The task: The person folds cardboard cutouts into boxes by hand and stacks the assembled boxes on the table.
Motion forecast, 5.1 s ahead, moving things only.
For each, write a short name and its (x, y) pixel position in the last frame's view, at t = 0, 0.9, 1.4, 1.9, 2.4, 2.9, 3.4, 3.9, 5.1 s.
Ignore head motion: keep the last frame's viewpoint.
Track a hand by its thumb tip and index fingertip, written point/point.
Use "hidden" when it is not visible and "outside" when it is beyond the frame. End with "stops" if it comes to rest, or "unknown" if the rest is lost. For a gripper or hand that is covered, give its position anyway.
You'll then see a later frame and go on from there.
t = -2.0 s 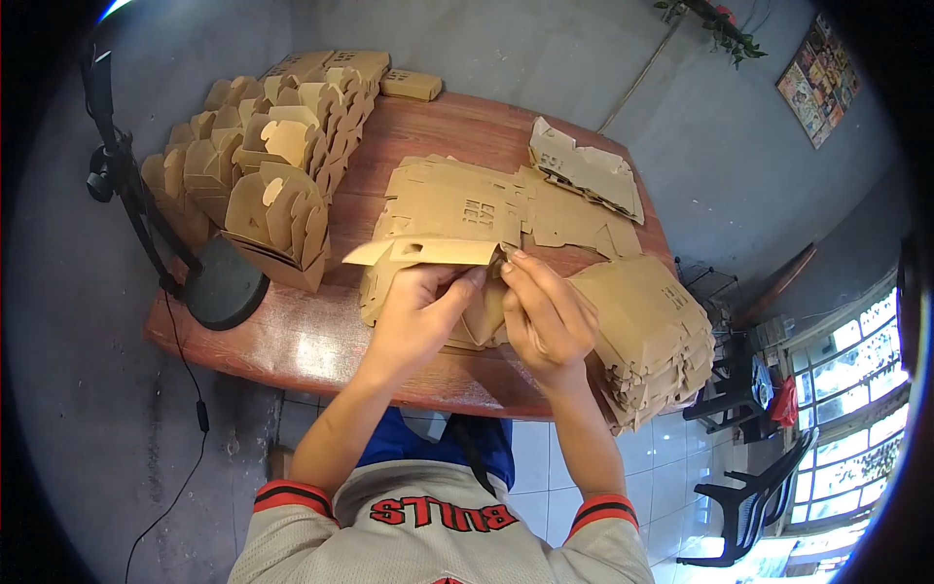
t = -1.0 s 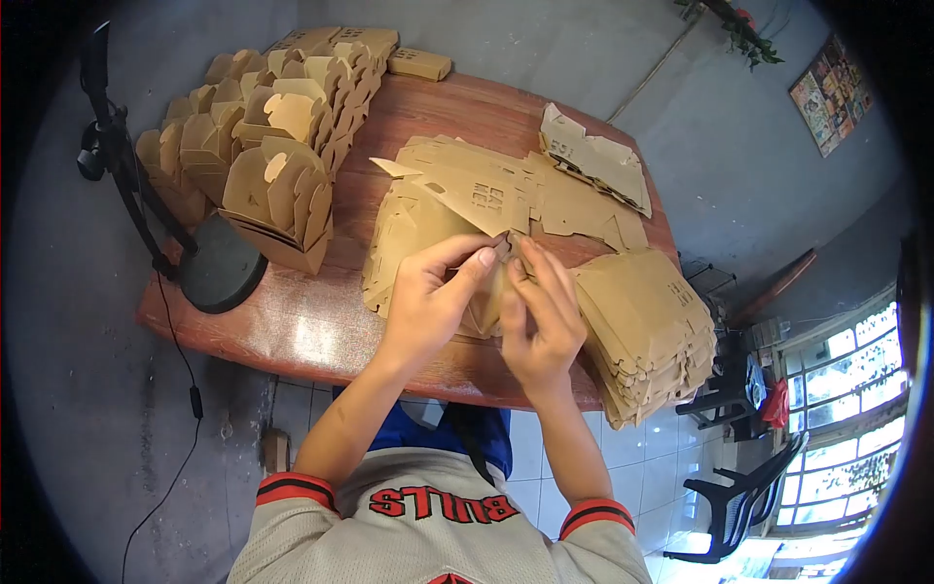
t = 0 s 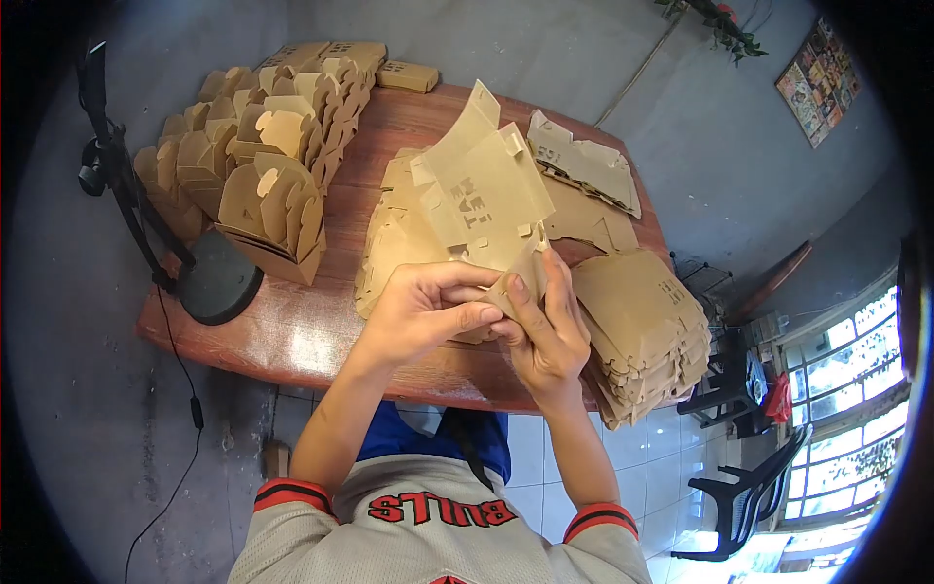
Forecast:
brown cardboard EAT ME box cutout: (493, 212) (500, 203) (540, 204) (514, 237) (496, 267) (475, 288) (466, 301) (471, 331) (450, 334)
left hand: (489, 309)/(502, 278) (495, 299)/(500, 271) (466, 314)/(477, 259) (469, 268)/(480, 265) (492, 287)/(496, 283) (485, 292)/(494, 290) (487, 305)/(488, 302) (490, 309)/(491, 296) (445, 270)/(470, 270)
right hand: (486, 323)/(506, 274) (502, 311)/(521, 292) (639, 242)/(640, 217) (536, 287)/(544, 250) (519, 297)/(530, 283) (511, 300)/(520, 282) (509, 306)/(514, 288) (520, 309)/(523, 292) (487, 330)/(490, 284)

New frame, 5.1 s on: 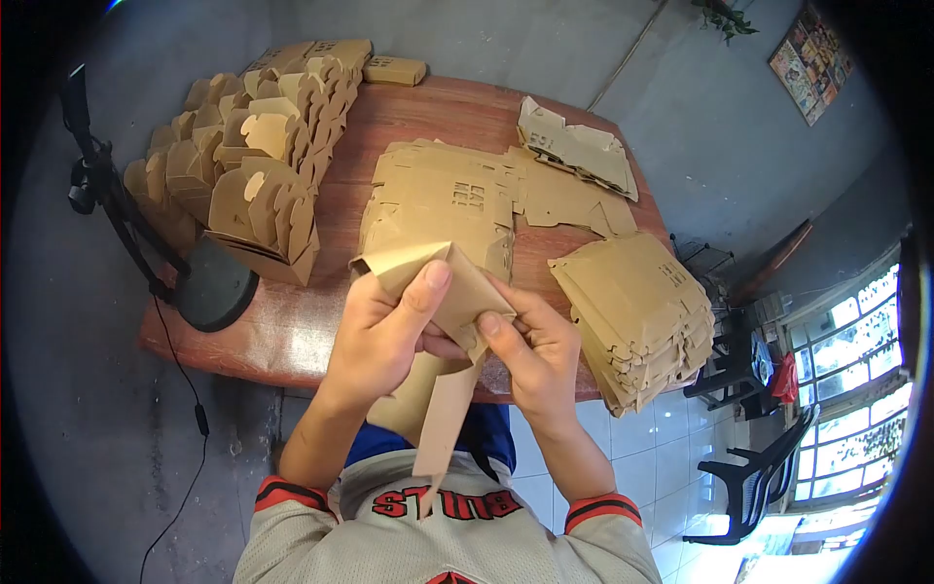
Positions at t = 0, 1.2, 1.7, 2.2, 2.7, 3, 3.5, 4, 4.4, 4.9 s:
brown cardboard EAT ME box cutout: (442, 328) (427, 267) (437, 292) (453, 271) (478, 270) (480, 270) (478, 278) (483, 285) (469, 292) (472, 289)
left hand: (432, 263)/(460, 262) (369, 214)/(402, 201) (385, 281)/(371, 242) (404, 250)/(406, 242) (425, 268)/(425, 256) (426, 265)/(421, 254) (423, 279)/(424, 263) (426, 286)/(422, 264) (400, 268)/(395, 261) (391, 253)/(377, 246)
right hand: (480, 323)/(482, 275) (472, 367)/(495, 295) (457, 245)/(440, 225) (447, 265)/(452, 227) (447, 280)/(458, 242) (446, 284)/(463, 239) (448, 283)/(476, 221) (444, 282)/(461, 224) (445, 295)/(468, 236) (560, 268)/(567, 249)

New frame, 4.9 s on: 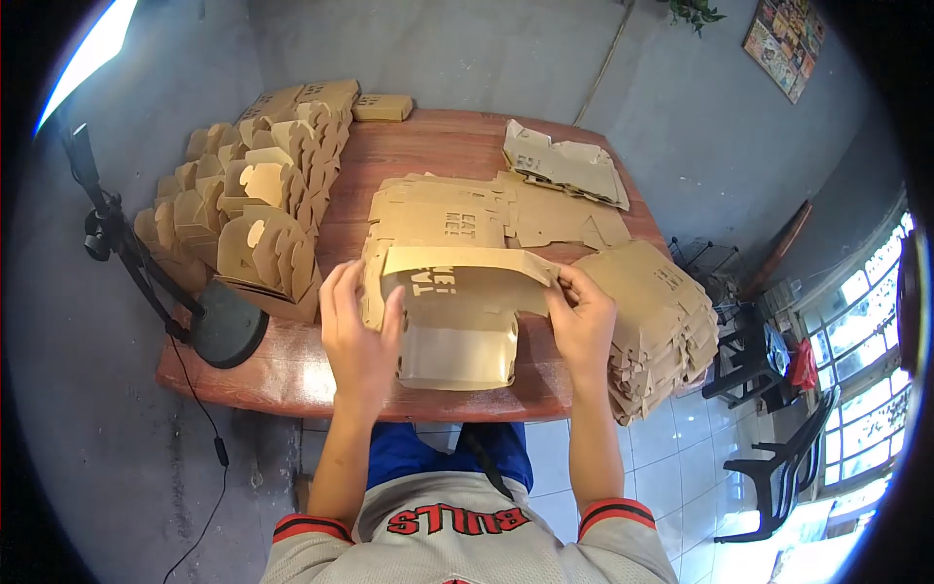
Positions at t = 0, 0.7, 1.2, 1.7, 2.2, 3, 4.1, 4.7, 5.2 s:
brown cardboard EAT ME box cutout: (460, 314) (420, 286) (422, 306) (429, 324) (458, 306) (448, 333) (445, 316) (454, 289) (457, 280)
left hand: (382, 287)/(368, 281) (469, 313)/(466, 305) (478, 322)/(475, 303) (477, 328)/(476, 304) (396, 299)/(388, 273) (383, 362)/(398, 331) (395, 362)/(393, 317) (413, 338)/(402, 296) (424, 336)/(410, 297)
right hand: (545, 285)/(550, 267) (492, 313)/(496, 299) (491, 327)/(496, 305) (498, 314)/(508, 303) (528, 286)/(538, 289) (511, 363)/(509, 313) (497, 316)/(505, 300) (438, 344)/(442, 327) (435, 327)/(443, 312)

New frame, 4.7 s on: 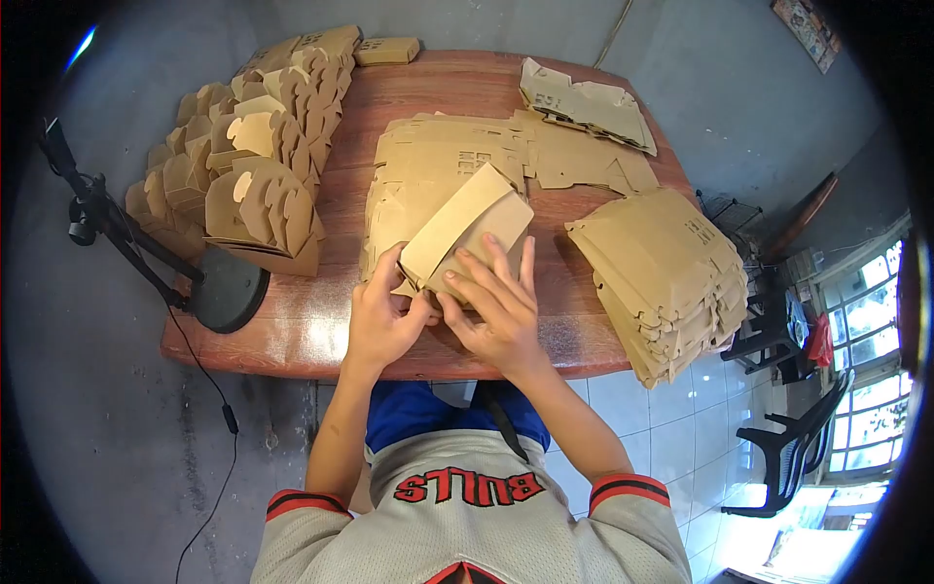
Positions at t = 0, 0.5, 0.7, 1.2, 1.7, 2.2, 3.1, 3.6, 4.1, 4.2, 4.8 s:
brown cardboard EAT ME box cutout: (467, 234) (470, 224) (480, 225) (486, 266) (453, 261) (468, 176) (385, 52) stops
left hand: (422, 289)/(409, 243) (434, 287)/(418, 243) (459, 300)/(429, 246) (457, 329)/(427, 255) (413, 322)/(396, 265) (396, 277)/(361, 220) (354, 308)/(352, 288) (352, 304)/(351, 284) (279, 484)/(308, 472) (270, 560)/(285, 528) (269, 583)/(286, 575)
right hand: (449, 296)/(454, 277) (446, 277)/(454, 260) (467, 277)/(467, 241) (542, 213)/(542, 181) (572, 241)/(547, 194) (535, 193)/(544, 165) (405, 56)/(422, 59) (416, 49)/(434, 52) (477, 165)/(464, 138) (485, 189)/(470, 160) (482, 246)/(461, 210)

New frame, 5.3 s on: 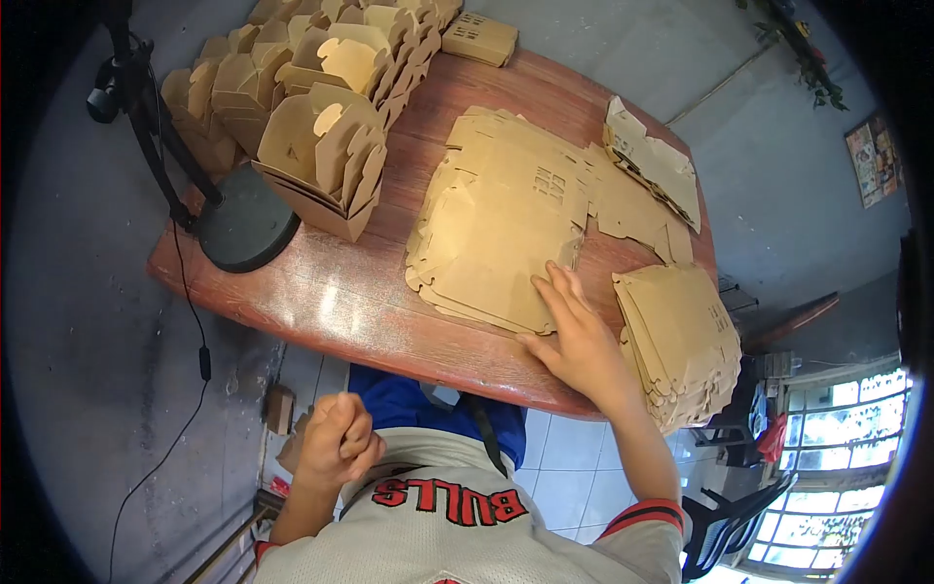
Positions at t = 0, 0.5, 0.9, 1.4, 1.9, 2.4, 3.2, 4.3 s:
brown cardboard EAT ME box cutout: (501, 222) (511, 219) (595, 140) (574, 143) (598, 248) (534, 299) (531, 312) (564, 215)
left hand: (348, 394)/(348, 434) (436, 373)/(438, 384) (491, 324)/(495, 316) (599, 292)/(643, 285) (640, 287)/(636, 270) (663, 311)/(660, 301) (673, 336)/(681, 297) (558, 262)/(538, 302)
right hand: (530, 333)/(540, 281) (530, 325)/(528, 288) (655, 254)/(683, 225) (703, 302)/(732, 258) (666, 305)/(698, 286) (665, 343)/(686, 330) (639, 348)/(660, 329) (581, 309)/(593, 304)

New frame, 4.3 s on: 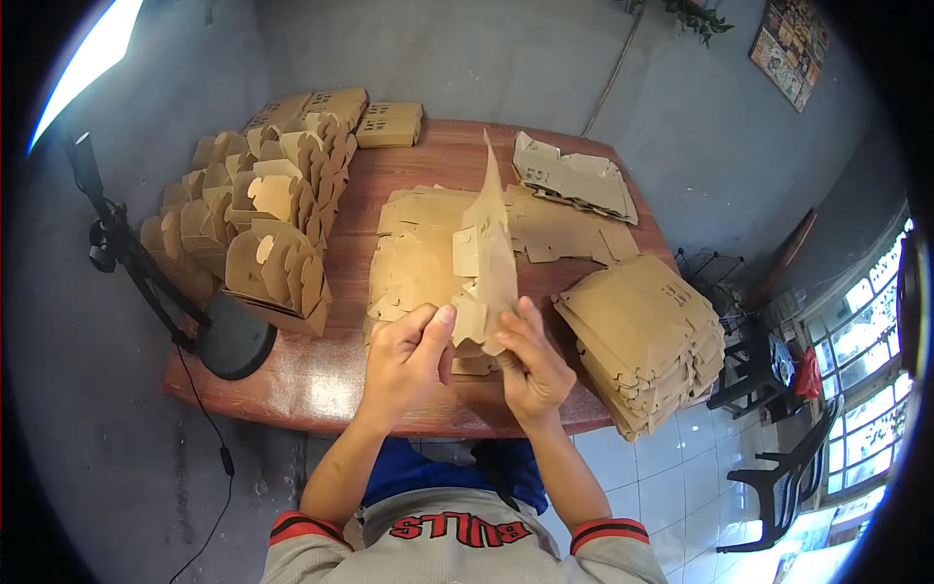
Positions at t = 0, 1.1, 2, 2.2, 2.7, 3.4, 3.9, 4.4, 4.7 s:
brown cardboard EAT ME box cutout: (482, 263) (454, 261) (404, 281) (409, 274) (483, 278) (438, 320) (432, 327) (437, 298) (470, 274)
left hand: (446, 308)/(447, 345) (469, 340)/(468, 337) (461, 346)/(462, 334) (461, 341)/(461, 328) (474, 350)/(478, 337) (468, 351)/(469, 350) (468, 364)/(469, 349) (473, 341)/(476, 325) (443, 325)/(473, 279)
right hand: (497, 339)/(499, 331) (482, 344)/(496, 337) (474, 345)/(486, 340) (476, 345)/(480, 336) (496, 382)/(513, 345) (493, 366)/(499, 351) (497, 369)/(501, 355) (470, 379)/(492, 335) (502, 364)/(538, 304)

